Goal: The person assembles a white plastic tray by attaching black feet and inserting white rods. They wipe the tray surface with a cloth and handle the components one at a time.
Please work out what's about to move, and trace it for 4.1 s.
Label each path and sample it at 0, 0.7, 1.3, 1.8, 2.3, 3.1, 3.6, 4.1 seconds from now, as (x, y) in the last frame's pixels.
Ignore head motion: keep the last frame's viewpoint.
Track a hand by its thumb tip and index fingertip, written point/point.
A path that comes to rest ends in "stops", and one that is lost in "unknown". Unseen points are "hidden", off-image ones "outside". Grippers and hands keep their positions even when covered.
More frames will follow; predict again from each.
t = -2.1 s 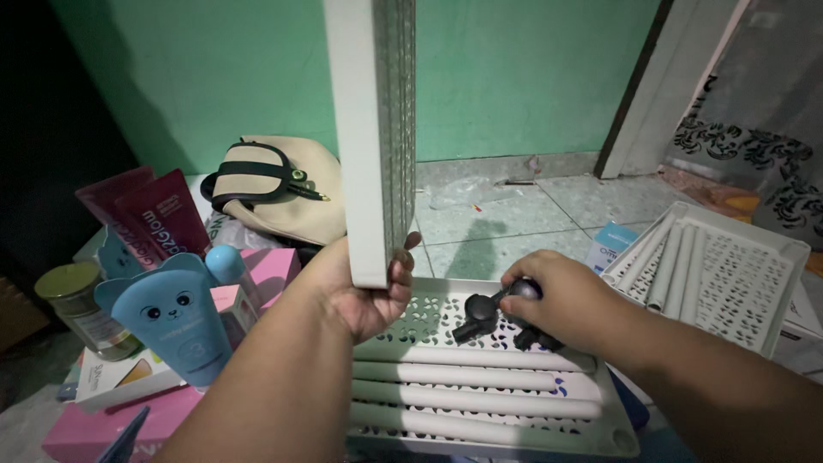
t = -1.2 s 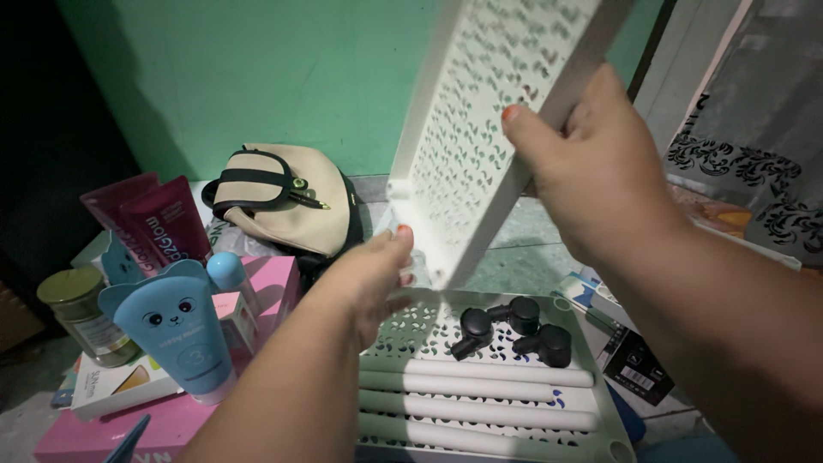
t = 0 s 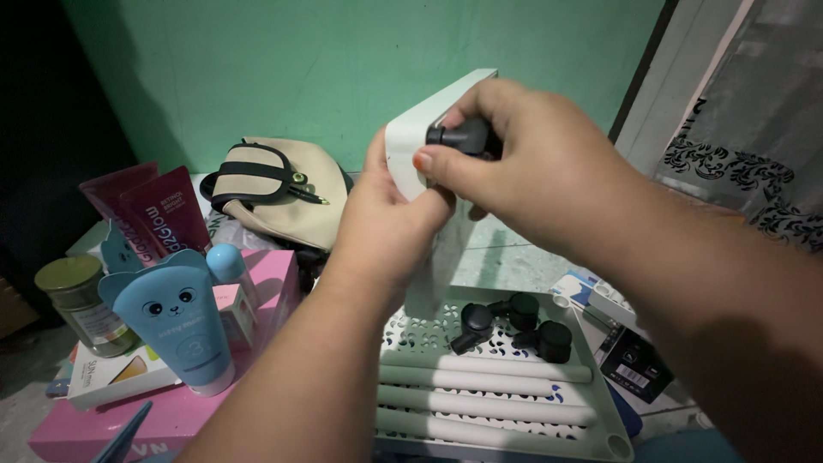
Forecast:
white perforated plastic tray: (435, 186) (360, 161) (367, 179) (406, 189) (416, 195) (394, 189) (381, 177) (405, 179)
black caster wheel: (464, 138) (456, 295) (417, 328) (436, 334) stops
pale pink cloth: hidden hidden hidden hidden hidden (587, 337) (602, 194) (545, 171)
left hand: (449, 188)/(432, 122) (359, 174)/(324, 113) (370, 184)/(334, 126) (412, 208)/(384, 146) (423, 213)/(394, 149) (383, 187)/(347, 136) (369, 173)/(330, 114) (383, 170)/(355, 120)
right hand: (422, 160)/(448, 139) (454, 312)/(440, 288) (420, 341)/(406, 319) (586, 307)/(584, 339) (532, 363)/(549, 363) (582, 371)/(569, 343) (620, 206)/(624, 195) (551, 160)/(564, 129)

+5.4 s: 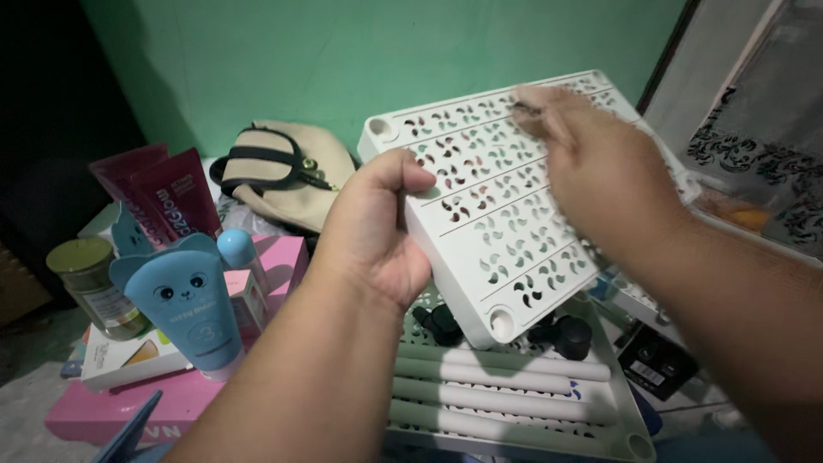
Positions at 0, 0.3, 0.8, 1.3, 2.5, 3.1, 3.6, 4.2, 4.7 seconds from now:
white perforated plastic tray: (514, 199) (496, 189) (481, 150) (472, 234) (571, 268) (530, 256) (518, 247) (558, 265) (553, 251)
pale pink cloth: (530, 116) (451, 157) hidden hidden (500, 119) (475, 151) (454, 151) (495, 117) (478, 132)
left hand: (429, 179)/(458, 145) (429, 177)/(439, 128) (535, 249)/(551, 158) (376, 183)/(396, 194) (482, 185)/(471, 156) (442, 184)/(434, 157) (427, 180)/(422, 148) (469, 189)/(462, 158) (463, 179)/(457, 146)
right hand: (518, 146)/(504, 97) (490, 157)/(470, 118) (563, 130)/(551, 145) (565, 208)/(542, 224) (494, 179)/(493, 124) (479, 217)/(474, 156) (462, 227)/(451, 159) (498, 169)/(492, 112) (479, 206)/(468, 141)

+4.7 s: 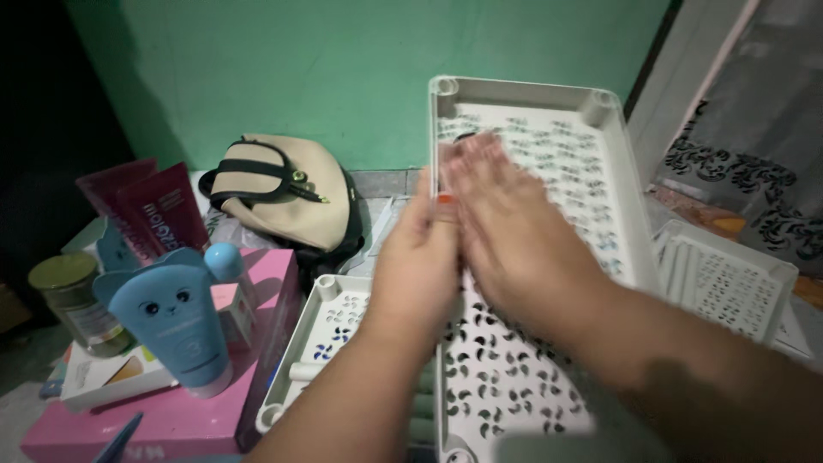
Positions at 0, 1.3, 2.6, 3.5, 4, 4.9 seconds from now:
white perforated plastic tray: (540, 264) (440, 225) (400, 214) (522, 257) (493, 267) (521, 286)
pale pink cloth: (465, 152) (407, 238) (458, 219) (516, 134) (501, 177) (460, 193)
left hand: (452, 196)/(447, 164) (348, 176)/(360, 166) (306, 180)/(302, 171) (428, 178)/(421, 159) (407, 189)/(403, 170) (436, 193)/(453, 191)
right hand: (468, 222)/(456, 160) (427, 287)/(387, 234) (454, 262)/(448, 217) (510, 168)/(530, 116) (497, 208)/(512, 161) (491, 217)/(481, 191)

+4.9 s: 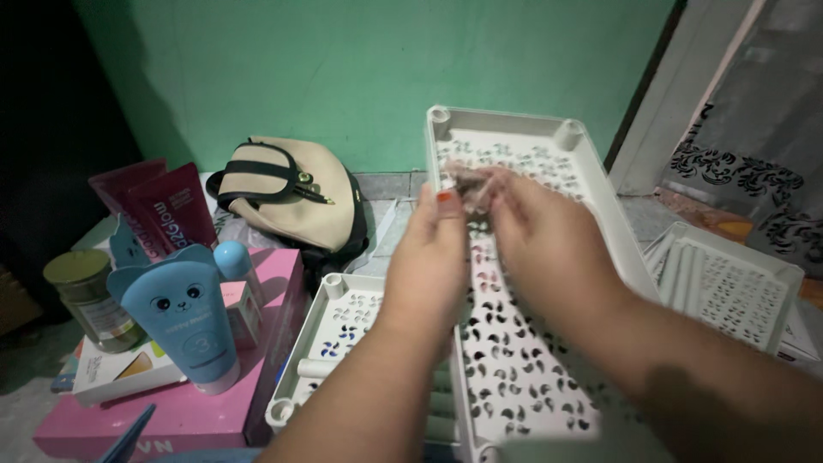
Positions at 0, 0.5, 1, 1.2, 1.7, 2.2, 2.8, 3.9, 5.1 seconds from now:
white perforated plastic tray: (534, 283) (530, 268) (514, 265) (533, 274) (523, 267) (521, 259) (534, 262) (477, 244) (400, 203)
pale pink cloth: (473, 189) (440, 189) (498, 171) (479, 173) (510, 163) (516, 151) (522, 157) (484, 179) (429, 314)
left hand: (451, 188)/(467, 187) (421, 173)/(459, 194) (404, 179)/(438, 187) (426, 183)/(451, 185) (424, 185)/(431, 178) (423, 183)/(439, 173) (436, 183)/(440, 166) (379, 175)/(399, 162) (289, 160)/(312, 160)
right hand: (504, 214)/(493, 188) (453, 212)/(439, 215) (498, 188)/(501, 198) (477, 201)/(477, 145) (508, 196)/(526, 150) (514, 184)/(527, 128) (520, 197)/(535, 140) (480, 220)/(483, 159) (447, 352)/(402, 315)

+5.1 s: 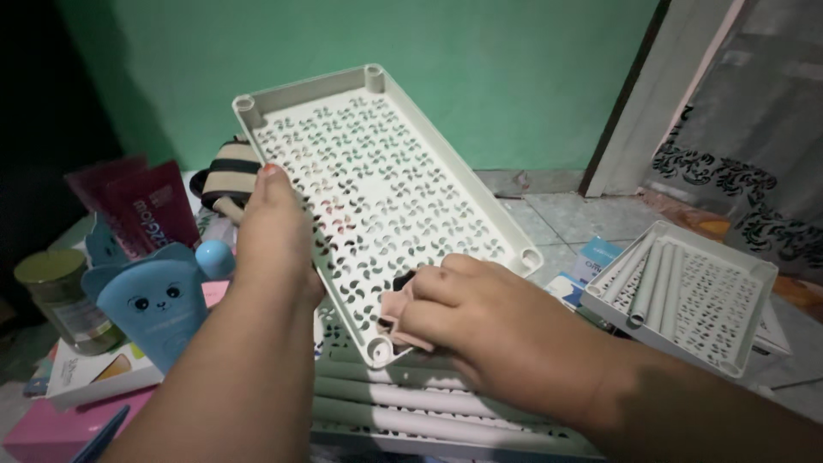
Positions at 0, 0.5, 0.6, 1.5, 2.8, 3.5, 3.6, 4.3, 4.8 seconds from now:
white perforated plastic tray: (379, 206) (424, 152) (425, 149) (413, 152) (450, 196) (439, 197) (445, 193) (444, 206) (453, 206)
pale pink cloth: (403, 313) (415, 250) (437, 250) (438, 250) (532, 225) (524, 234) (549, 224) (543, 232) (498, 250)
left hand: (266, 166)/(290, 166) (353, 171)/(386, 177) (350, 172)/(381, 176) (329, 159)/(369, 172) (303, 164)/(331, 184) (287, 163)/(326, 185) (284, 160)/(323, 180) (293, 175)/(330, 192) (304, 180)/(332, 194)
right hand: (421, 348)/(377, 314) (413, 293)/(407, 258) (423, 290)/(427, 254) (452, 284)/(438, 254) (536, 238)/(526, 243) (514, 249)/(524, 246) (538, 230)/(549, 229) (533, 228)/(542, 231) (488, 262)/(501, 262)

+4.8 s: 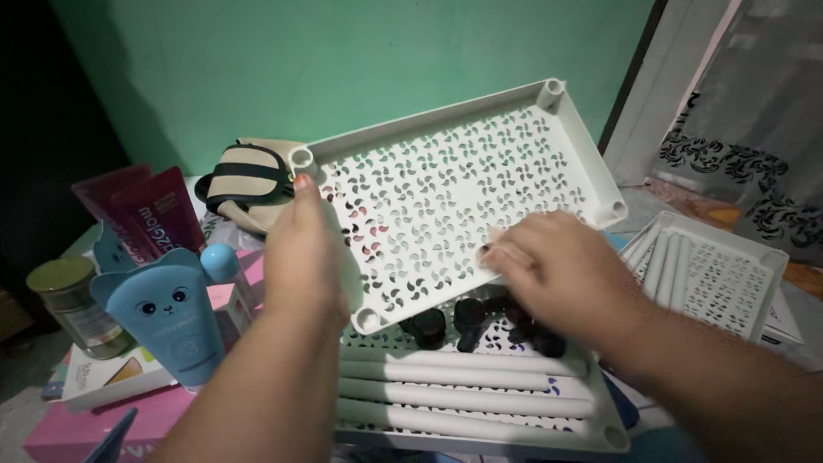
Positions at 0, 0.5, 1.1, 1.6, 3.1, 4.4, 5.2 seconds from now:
white perforated plastic tray: (450, 203) (513, 221) (490, 210) (505, 221) (492, 230) (501, 239) (417, 221)
pale pink cloth: (496, 247) (588, 145) (599, 160) (538, 153) (600, 160) (634, 194) (440, 241)
left hand: (299, 180)/(328, 193) (347, 185)/(380, 199) (330, 179)/(363, 193) (347, 185)/(385, 200) (350, 186)/(374, 206) (336, 177)/(352, 194) (371, 171)/(390, 179)
right hand: (487, 259)/(500, 259) (540, 186)/(582, 128) (571, 202)/(612, 159) (518, 204)/(533, 146) (620, 188)/(613, 175) (654, 174)/(661, 191) (453, 251)/(423, 200)

